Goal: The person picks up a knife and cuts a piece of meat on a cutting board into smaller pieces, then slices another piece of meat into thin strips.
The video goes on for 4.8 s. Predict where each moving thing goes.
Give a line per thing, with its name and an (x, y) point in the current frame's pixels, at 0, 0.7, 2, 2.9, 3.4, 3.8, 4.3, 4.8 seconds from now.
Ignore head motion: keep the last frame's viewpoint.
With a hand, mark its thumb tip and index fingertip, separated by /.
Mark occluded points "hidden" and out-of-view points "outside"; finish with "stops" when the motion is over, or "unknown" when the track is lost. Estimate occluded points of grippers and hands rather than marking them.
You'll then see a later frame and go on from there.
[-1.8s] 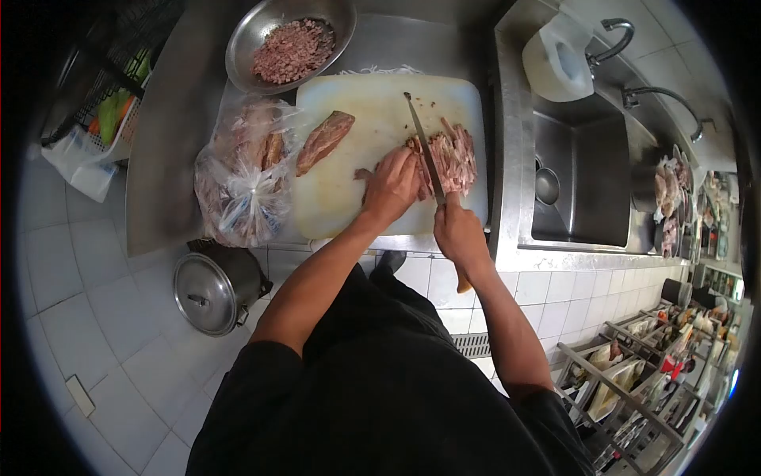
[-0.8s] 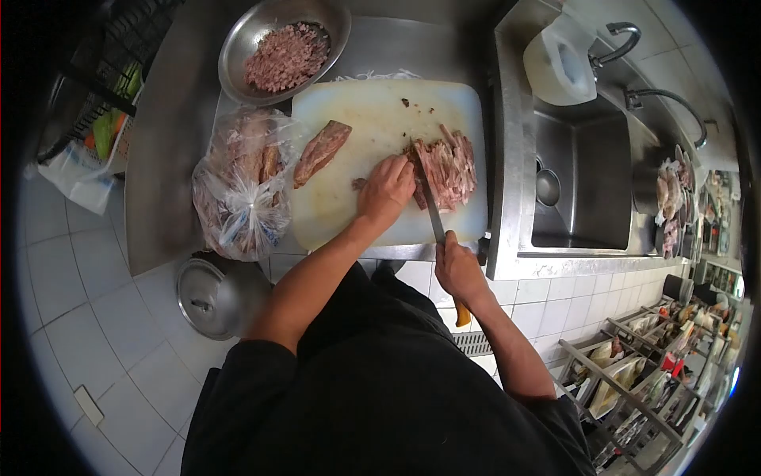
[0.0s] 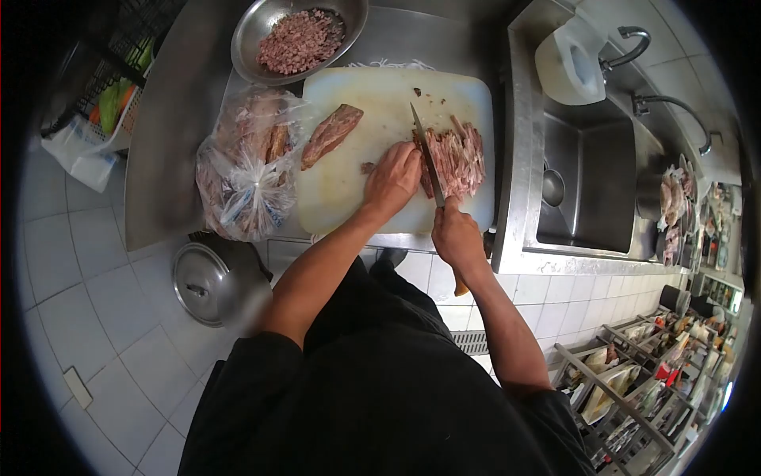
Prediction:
long knife with yellow handle: (438, 194) (435, 185) (440, 205) (432, 190) (434, 187) (435, 186) (429, 175) (433, 184)
right hand: (439, 211)/(448, 210) (437, 208)/(443, 202) (440, 222)/(448, 223) (435, 203)/(444, 203) (440, 202)/(446, 201) (438, 202)/(446, 201) (429, 189)/(438, 187) (435, 200)/(444, 202)

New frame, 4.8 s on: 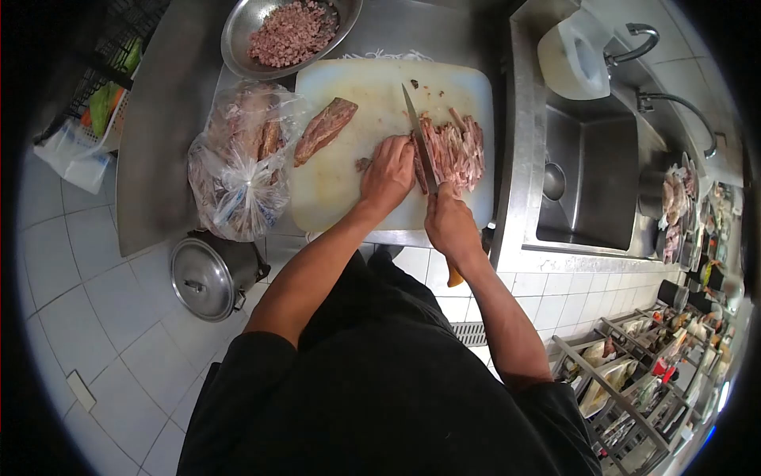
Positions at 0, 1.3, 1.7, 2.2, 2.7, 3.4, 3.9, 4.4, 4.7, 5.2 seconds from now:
long knife with yellow handle: (430, 181) (427, 170) (421, 177) (422, 159) (437, 195) (435, 222) (444, 228) (440, 238) (433, 236) (420, 206)
small pink meat scrap: hidden hidden hidden hidden hidden (385, 169) (391, 183) (397, 197) (400, 205) (407, 191)
left hand: (410, 158)/(409, 151) (404, 150)/(408, 143) (395, 161)/(393, 158) (412, 169)/(413, 164) (381, 180)/(379, 162) (387, 176)/(383, 170) (385, 176)/(391, 166) (400, 187)/(406, 182) (401, 211)/(405, 204) (398, 199)/(399, 193)
right hand: (432, 197)/(441, 199) (428, 187)/(437, 183) (425, 189)/(433, 187) (420, 171)/(428, 165) (440, 212)/(449, 208) (438, 241)/(447, 238) (448, 248)/(454, 249) (443, 257)/(450, 257) (436, 255)/(444, 252) (423, 219)/(430, 214)

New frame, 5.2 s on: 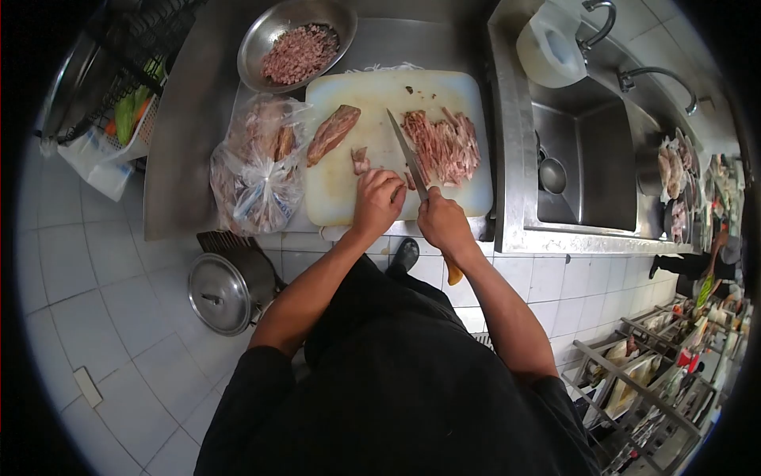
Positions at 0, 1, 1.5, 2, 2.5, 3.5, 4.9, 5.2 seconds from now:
long knife with yellow handle: (422, 193) (417, 189) (433, 202) (434, 196) (427, 191) (419, 158) (411, 176) (420, 174)
left hand: (402, 189)/(402, 183) (379, 172)/(374, 160) (383, 160)/(384, 151) (404, 185)/(410, 174) (406, 181)/(404, 176) stops
right hand: (425, 204)/(432, 201) (419, 199)/(427, 200) (440, 215)/(443, 214) (436, 217)/(441, 208) (430, 205)/(437, 201) (416, 188)/(427, 183) (412, 187)/(420, 182) (421, 185)/(429, 180)

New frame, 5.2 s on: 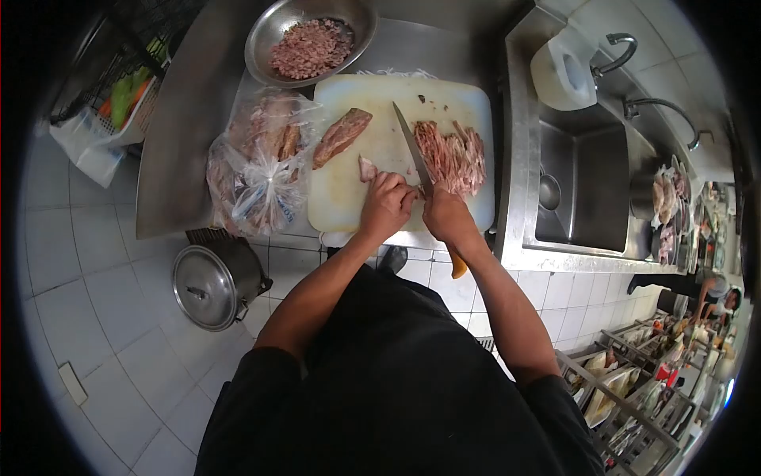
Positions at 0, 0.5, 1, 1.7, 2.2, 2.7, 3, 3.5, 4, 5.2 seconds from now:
long knife with yellow handle: (427, 187) (417, 189) (423, 174) (433, 201) (431, 200) (417, 188) (417, 176) (415, 186) (413, 191) (416, 186)
small fatty meat chunk: (366, 169) (366, 169) (366, 169) (384, 169) (408, 190) stops
left hand: (409, 194)/(410, 191) (408, 194)/(409, 191) (409, 194)/(411, 189) (386, 175)/(385, 168) (401, 193)/(402, 185) (405, 188)/(405, 185) stops
right hand: (428, 199)/(435, 194) (415, 204)/(426, 198) (421, 187)/(427, 187) (437, 214)/(442, 210) (435, 212)/(439, 209) (418, 202)/(426, 198) (414, 185)/(424, 183) (411, 197)/(423, 191) (412, 209)/(421, 204) (418, 200)/(426, 198)

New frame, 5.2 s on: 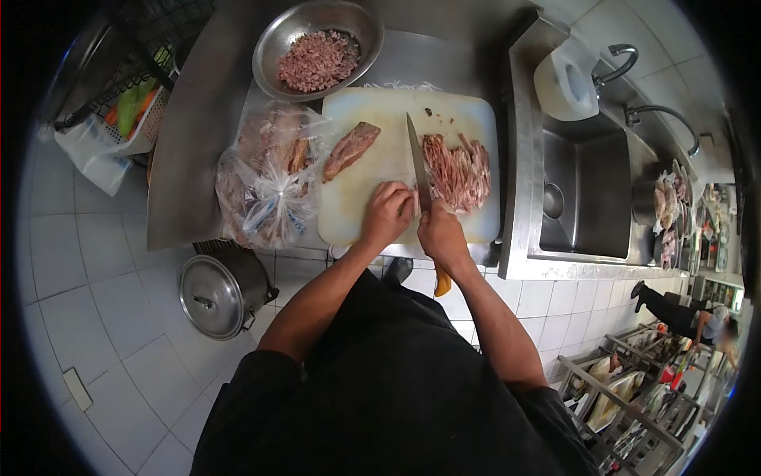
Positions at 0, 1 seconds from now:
long knife with yellow handle: (424, 200) (432, 176)
right hand: (427, 213)/(434, 212) (427, 189)/(433, 189)

